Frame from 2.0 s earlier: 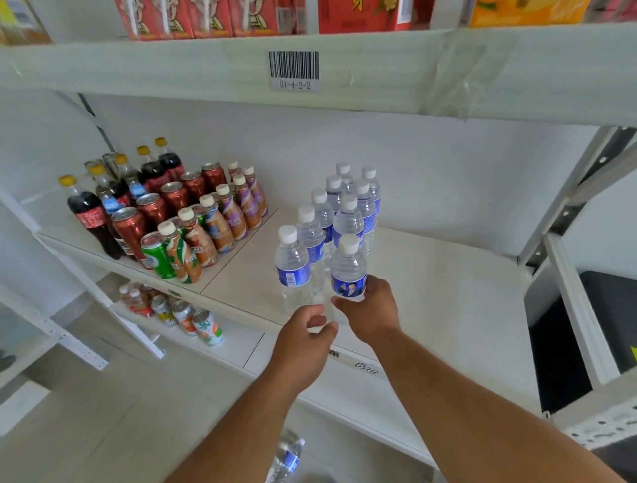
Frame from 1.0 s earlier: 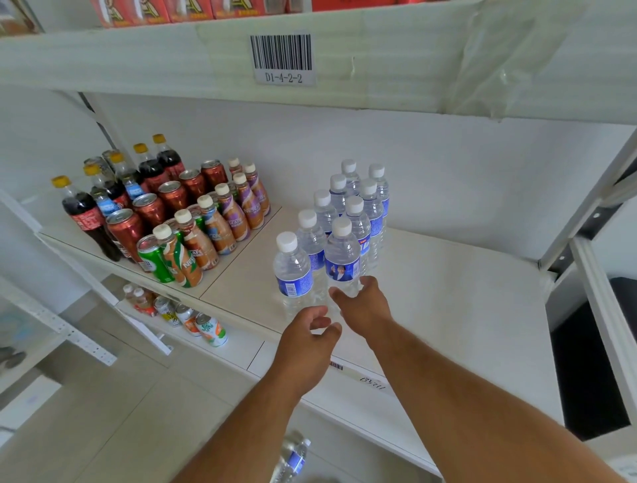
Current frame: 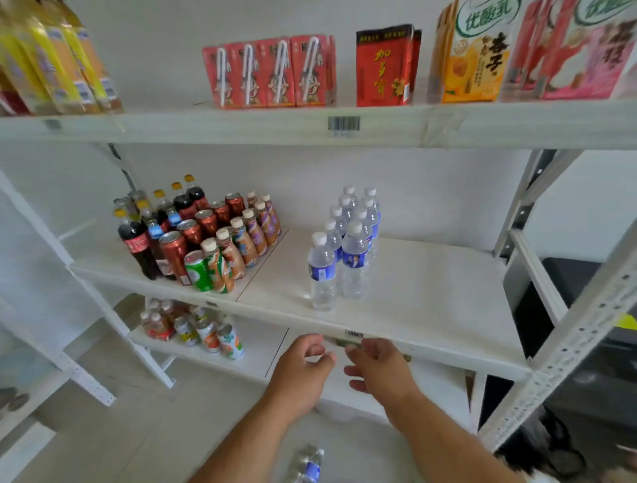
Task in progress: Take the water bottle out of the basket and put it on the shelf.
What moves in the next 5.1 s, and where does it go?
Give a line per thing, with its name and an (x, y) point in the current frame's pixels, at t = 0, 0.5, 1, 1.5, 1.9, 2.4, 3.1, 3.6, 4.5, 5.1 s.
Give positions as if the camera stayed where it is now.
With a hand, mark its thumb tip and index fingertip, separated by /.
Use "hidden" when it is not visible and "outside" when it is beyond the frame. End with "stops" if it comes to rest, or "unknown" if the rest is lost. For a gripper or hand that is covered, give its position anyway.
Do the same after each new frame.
clear water bottle with blue label: outside outside outside outside outside outside outside outside (359, 421) (373, 300)
left hand: (335, 355)/(328, 339) outside/(255, 476) outside outside outside outside outside outside (312, 432)/(306, 402) (344, 336)/(337, 320)
right hand: (348, 347)/(359, 343) outside outside outside outside outside outside outside (341, 432)/(357, 418) (359, 311)/(378, 298)

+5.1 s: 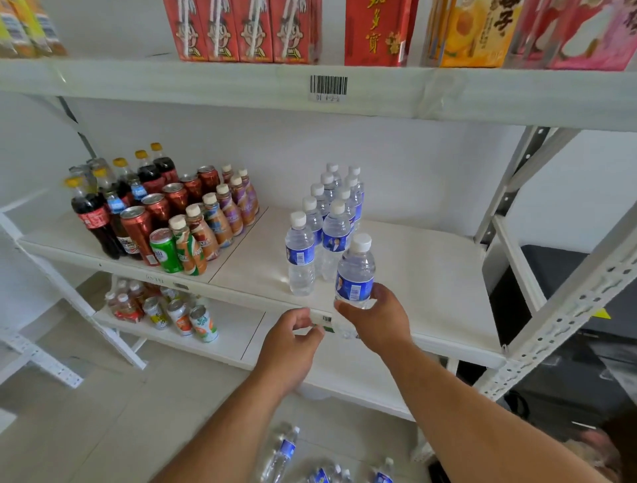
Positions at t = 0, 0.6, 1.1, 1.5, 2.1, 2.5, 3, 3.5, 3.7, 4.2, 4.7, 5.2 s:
clear water bottle with blue label: (353, 287) (334, 265) (329, 261) stops
clear water bottle with blue label: (383, 473) (383, 473) (383, 473) (383, 473) (383, 473) (383, 473) (383, 473) (383, 473) (383, 473) (383, 473) (383, 473) outside
left hand: (320, 325)/(314, 308) (320, 307)/(312, 294) (326, 291)/(319, 280) (320, 302)/(311, 290) (294, 371)/(288, 349) (266, 480)/(262, 444) outside outside outside outside outside/(352, 482) outside
right hand: (338, 298)/(359, 284) (324, 277)/(340, 265) (323, 279)/(342, 272) (325, 283)/(343, 277) (314, 372)/(336, 361) (326, 480)/(345, 465) outside outside outside outside outside outside

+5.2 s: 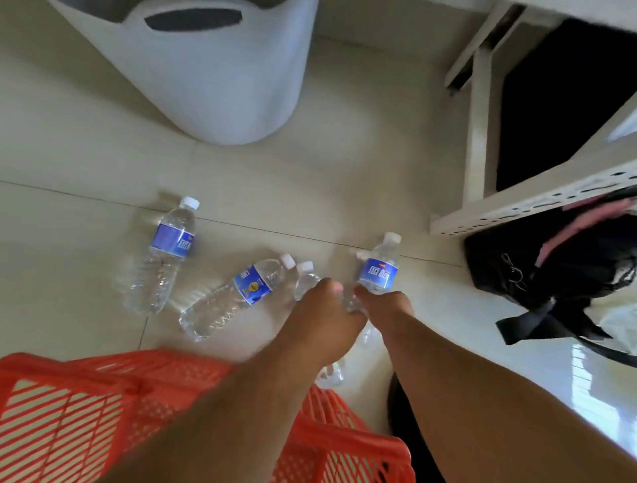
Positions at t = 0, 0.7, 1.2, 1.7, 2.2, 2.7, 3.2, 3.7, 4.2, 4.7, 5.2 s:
right hand: (357, 288)/(369, 302) (626, 388)/outside unknown

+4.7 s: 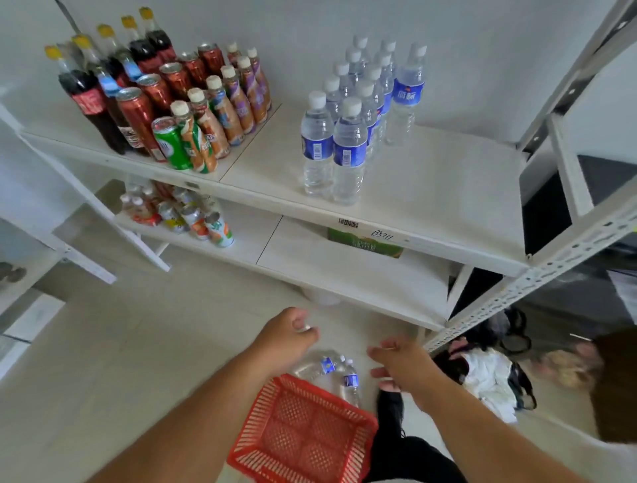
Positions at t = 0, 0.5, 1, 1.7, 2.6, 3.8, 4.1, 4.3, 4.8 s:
clear water bottle with blue label: (350, 384) (350, 384) (350, 384) (351, 385) (334, 338) (432, 170) (428, 137) (419, 131) (410, 137)
left hand: (321, 327)/(308, 310) (324, 369)/(310, 362) (334, 368)/(326, 363) (345, 368)/(339, 364) (329, 349)/(318, 342) (418, 177)/(396, 163) (425, 139)/(401, 127) (423, 133)/(400, 122) (415, 139)/(398, 132)
right hand: (366, 351)/(378, 347) (370, 367)/(380, 372) (349, 378)/(360, 383) (347, 393)/(354, 395) (327, 351)/(336, 348) (411, 184)/(429, 172) (412, 152)/(426, 139) (403, 147)/(418, 136) (396, 152)/(413, 144)

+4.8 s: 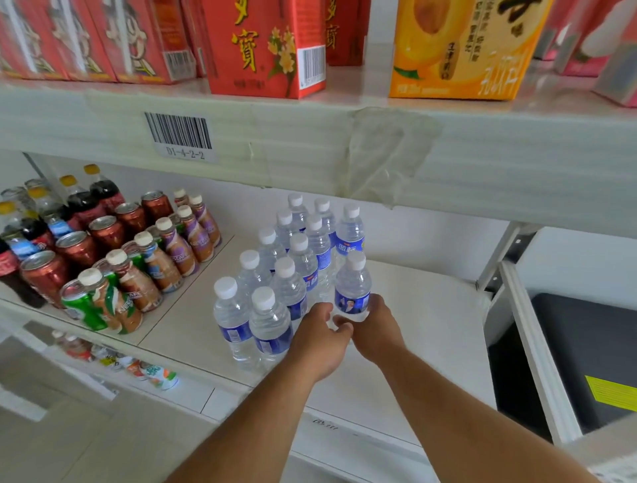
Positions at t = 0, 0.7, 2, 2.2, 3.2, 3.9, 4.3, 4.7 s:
clear water bottle with blue label: (351, 298) (346, 272) (341, 269) (341, 269) (341, 269) (341, 269) hidden hidden
left hand: (348, 318)/(333, 300) (345, 302)/(342, 289) (319, 413)/(313, 369) outside/(271, 451) outside outside outside outside
right hand: (336, 316)/(357, 300) (334, 290)/(354, 278) (319, 346)/(351, 335) (275, 423)/(321, 398) outside outside outside outside

